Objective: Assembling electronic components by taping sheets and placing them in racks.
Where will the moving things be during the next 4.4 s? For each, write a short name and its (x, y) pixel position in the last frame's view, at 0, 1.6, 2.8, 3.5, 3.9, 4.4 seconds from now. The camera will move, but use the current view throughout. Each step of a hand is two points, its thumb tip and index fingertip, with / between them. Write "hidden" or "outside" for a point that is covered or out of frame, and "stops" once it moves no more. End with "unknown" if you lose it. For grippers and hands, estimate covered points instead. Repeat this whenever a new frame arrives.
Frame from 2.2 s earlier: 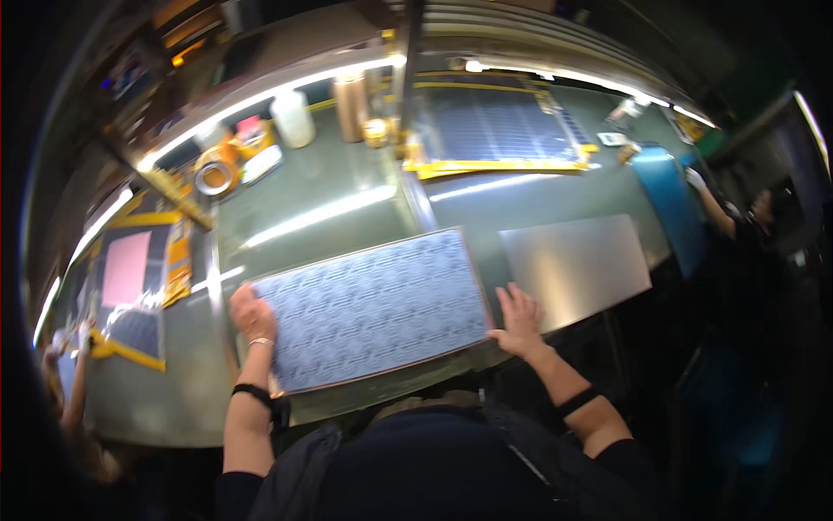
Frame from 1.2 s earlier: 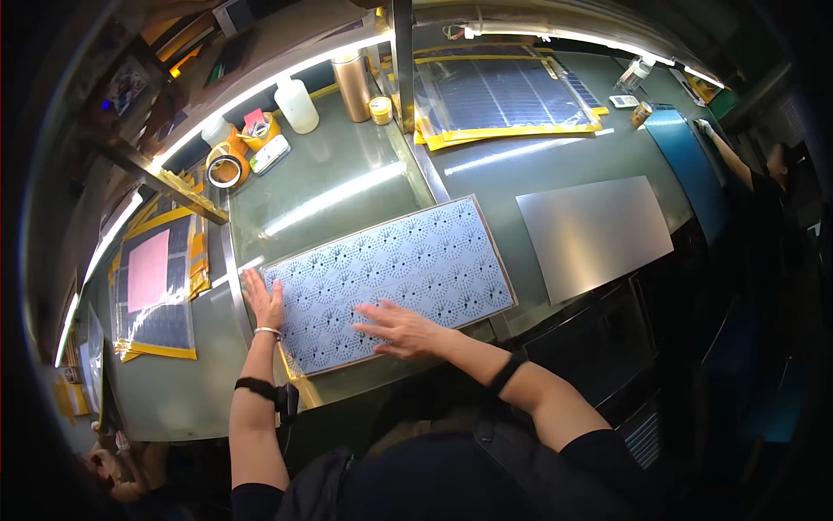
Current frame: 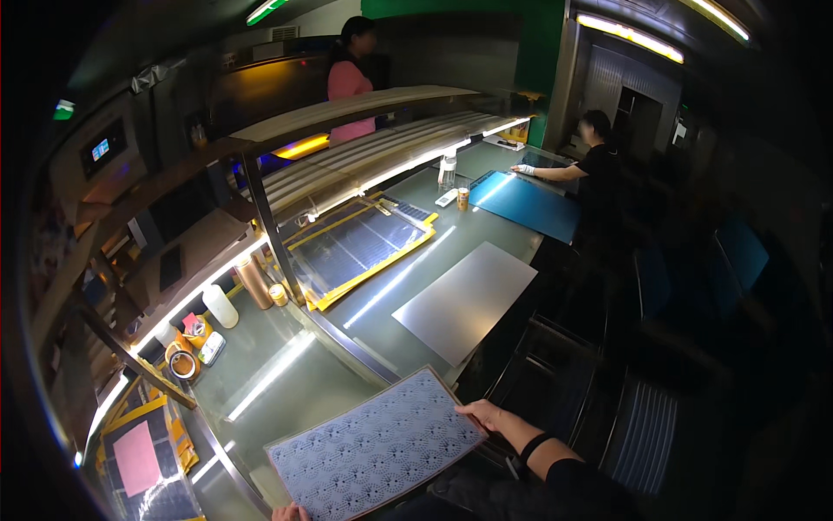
patterned film-covered copper-edged panel: (377, 449) (49, 328) (49, 328) (49, 328) (49, 328) hidden
patterned film-covered copper-edged panel: hidden (78, 399) outside stops
plain gray-blue metal sheet: (466, 301) (466, 301) (466, 301) (483, 308) (485, 287) (345, 326)
left hand: (307, 515)/(296, 507) (91, 413)/(89, 419) outside outside outside outside
right hand: (455, 410)/(457, 412) (485, 357)/(474, 361) (440, 357)/(440, 332) (496, 387)/(466, 349) (482, 319)/(475, 320) (447, 290)/(434, 286)

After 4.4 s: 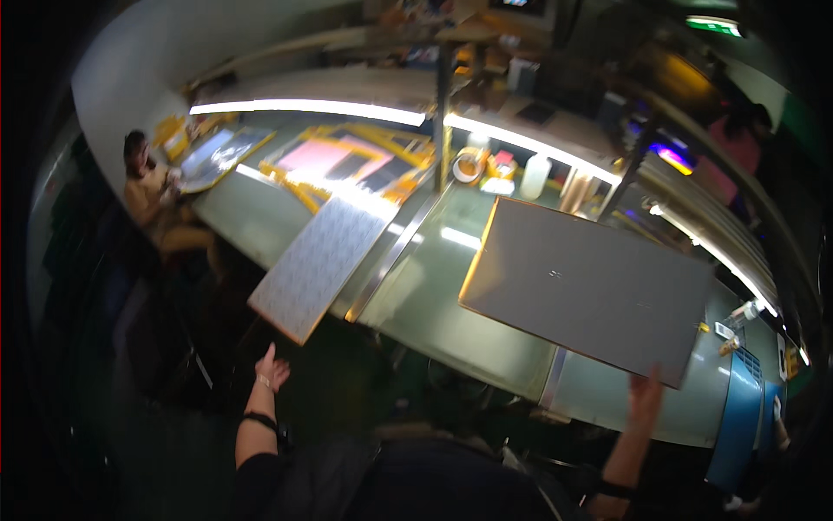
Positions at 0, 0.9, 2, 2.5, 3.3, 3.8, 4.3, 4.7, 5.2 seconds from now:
plain gray-blue metal sheet: (586, 289) (516, 321) (509, 323) (513, 327) (510, 331) (507, 278) (483, 258) (485, 271) (498, 286)
left hand: (272, 344)/(278, 355) (273, 331)/(284, 342) (413, 294)/(406, 277) (367, 311)/(354, 287) (431, 296)/(419, 292) (390, 235)/(389, 254) (350, 229)/(365, 238) (369, 215)/(395, 230) (422, 239)/(421, 261)
right hand: (661, 365)/(658, 351) (576, 374)/(568, 388) (595, 367)/(596, 368) (610, 378)/(617, 375) (607, 348)/(598, 351) (645, 324)/(634, 308) (649, 301)/(635, 288) (616, 296)/(610, 283) (569, 295)/(575, 280)

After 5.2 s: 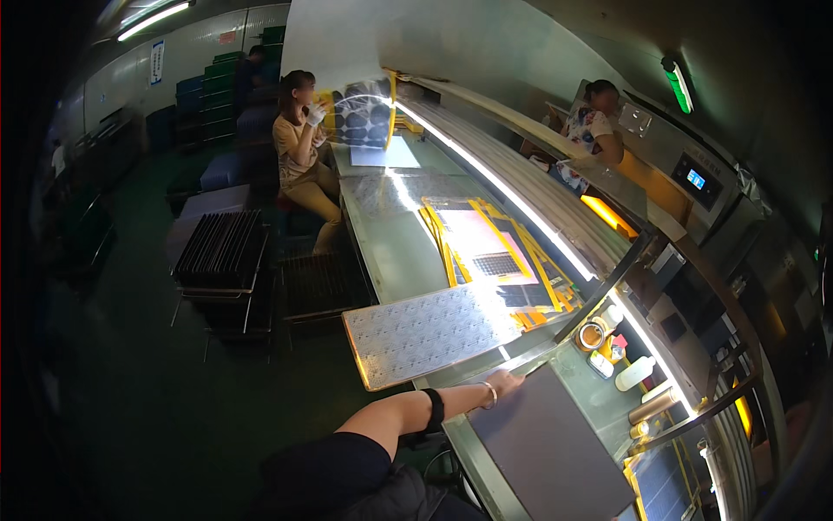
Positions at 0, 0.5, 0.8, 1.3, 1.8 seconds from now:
patterned film-covered copper-edged panel: (431, 333) (425, 331) (432, 344) (455, 388) (453, 399)
plain gray-blue metal sheet: (553, 449) (535, 455) stops
left hand: (525, 376)/(508, 390) (384, 391)/(393, 370) (391, 407)/(404, 391) (414, 449)/(419, 439) (424, 450)/(429, 443)
right hand: (600, 488)/(612, 478) (538, 499)/(552, 491) (511, 472)/(514, 466) (471, 426)/(454, 418) (460, 447)/(460, 440)

